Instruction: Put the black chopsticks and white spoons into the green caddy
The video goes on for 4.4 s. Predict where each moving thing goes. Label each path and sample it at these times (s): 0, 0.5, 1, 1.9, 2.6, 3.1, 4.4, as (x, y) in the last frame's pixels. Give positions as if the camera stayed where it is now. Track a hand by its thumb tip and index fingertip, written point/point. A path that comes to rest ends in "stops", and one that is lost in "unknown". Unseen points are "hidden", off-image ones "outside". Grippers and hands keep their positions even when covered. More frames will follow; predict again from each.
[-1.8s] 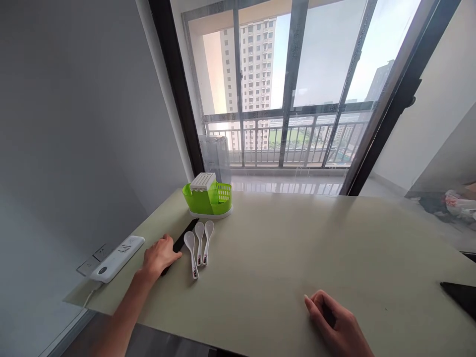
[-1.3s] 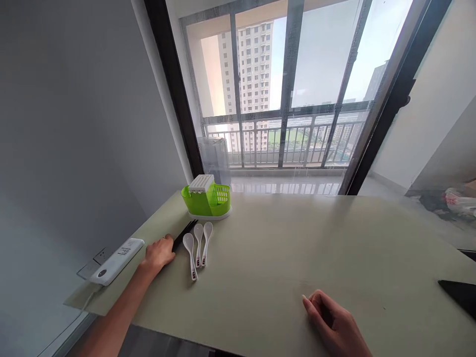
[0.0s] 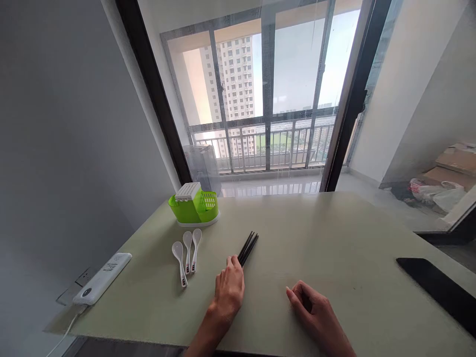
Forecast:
white soup spoon: (196, 247) (196, 247) (196, 247) (201, 242) (273, 252) (282, 261) (287, 271)
white soup spoon: (180, 261) (180, 261) (180, 261) (191, 246) hidden hidden (269, 271)
white soup spoon: (188, 249) (188, 249) (188, 249) (196, 240) (265, 254) (277, 260) (280, 262)
left hand: (238, 270)/(239, 264) (240, 274)/(238, 265) (197, 268)/(180, 262) (201, 249)/(193, 253) (264, 264)/(262, 262) (274, 274)/(274, 263) (196, 193)/(190, 190)

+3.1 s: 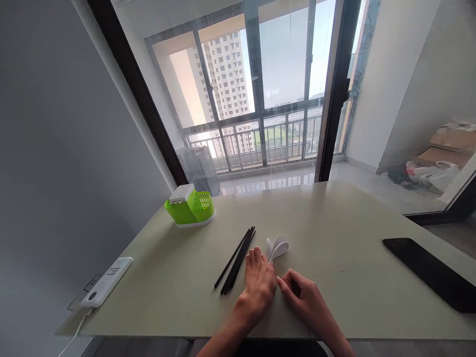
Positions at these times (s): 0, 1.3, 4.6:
green plastic caddy: (190, 208) (194, 208) (262, 207)
pair of black chopsticks: (232, 260) (232, 260) (220, 247)
white soup spoon: (275, 254) (282, 268) (282, 268)
left hand: (268, 266)/(268, 256) (189, 195)/(184, 193) (226, 243)/(222, 246)

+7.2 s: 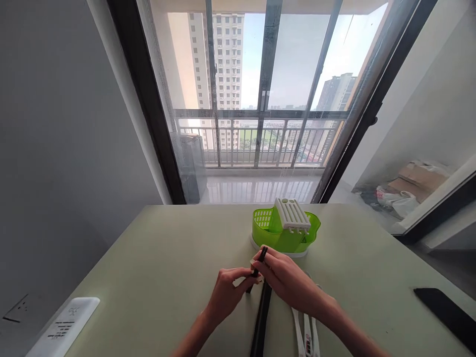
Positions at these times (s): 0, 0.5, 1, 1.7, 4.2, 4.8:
pair of black chopsticks: (257, 268) (263, 263) (286, 193) (269, 207) stops
pair of black chopsticks: (259, 317) (259, 317) (259, 317) (259, 317) (246, 292) (230, 268)
left hand: (258, 277)/(262, 279) (257, 281)/(260, 281) (244, 264)/(248, 271) (236, 256)/(240, 266) (250, 285)/(251, 281) (237, 266)/(233, 265)
right hand: (257, 263)/(256, 275) (271, 247)/(270, 259) (295, 172)/(293, 184) (269, 188)/(270, 196) unknown

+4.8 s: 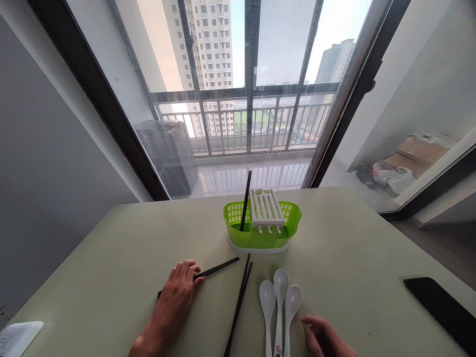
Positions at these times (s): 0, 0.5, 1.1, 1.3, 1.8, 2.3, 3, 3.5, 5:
pair of black chopsticks: (199, 276) (209, 278) (226, 291) (222, 289) (223, 279) (237, 200) (239, 206) stops
pair of black chopsticks: (238, 305) (238, 305) (238, 305) (238, 305) (238, 305) (238, 305) (238, 305) (238, 305) (221, 286)
left hand: (202, 277)/(200, 274) (206, 282)/(208, 276) (223, 302)/(227, 305) (222, 302)/(222, 314) (223, 302)/(226, 303) (220, 292)/(221, 281) (218, 288)/(220, 283) (219, 288)/(221, 292) (216, 292)/(212, 292)

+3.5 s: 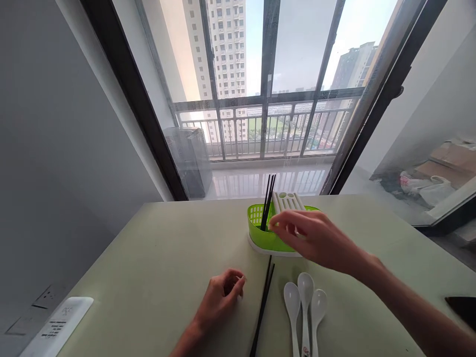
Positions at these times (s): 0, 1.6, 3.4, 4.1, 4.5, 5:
pair of black chopsticks: (263, 306) (245, 279) (249, 274) (262, 201) stops
left hand: (246, 280)/(246, 284) (242, 283)/(238, 284) (253, 295)/(257, 300) (250, 295)/(252, 302) stops
right hand: (275, 229)/(273, 230) (343, 312)/(344, 319) (246, 262)/(255, 277) (261, 178)/(263, 189) (259, 184)/(262, 178) (287, 260)/(287, 262)

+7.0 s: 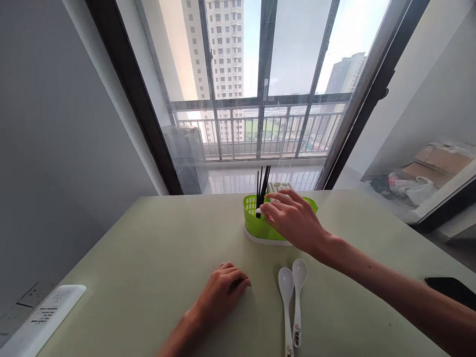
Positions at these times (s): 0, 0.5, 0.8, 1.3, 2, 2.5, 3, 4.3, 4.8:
white soup spoon: (286, 301) (286, 301) (286, 301) (286, 301) (277, 294) (242, 181) (260, 202) (267, 204) (267, 204)
white soup spoon: (298, 292) (298, 292) (298, 292) (298, 292) (298, 292) (298, 292) (298, 292) hidden (246, 173)
left hand: (250, 280)/(250, 290) (249, 279)/(250, 290) (249, 279)/(250, 289) (259, 276)/(260, 275) (283, 264)/(280, 271) (223, 177)/(219, 174) (251, 206)/(255, 202) unknown
right hand: (269, 210)/(265, 215) (271, 218)/(265, 221) (272, 225)/(266, 219) (288, 257)/(276, 231) (305, 258)/(288, 234) (314, 259)/(298, 233) (315, 261)/(296, 231) (323, 256)/(303, 228) (327, 261)/(306, 229)

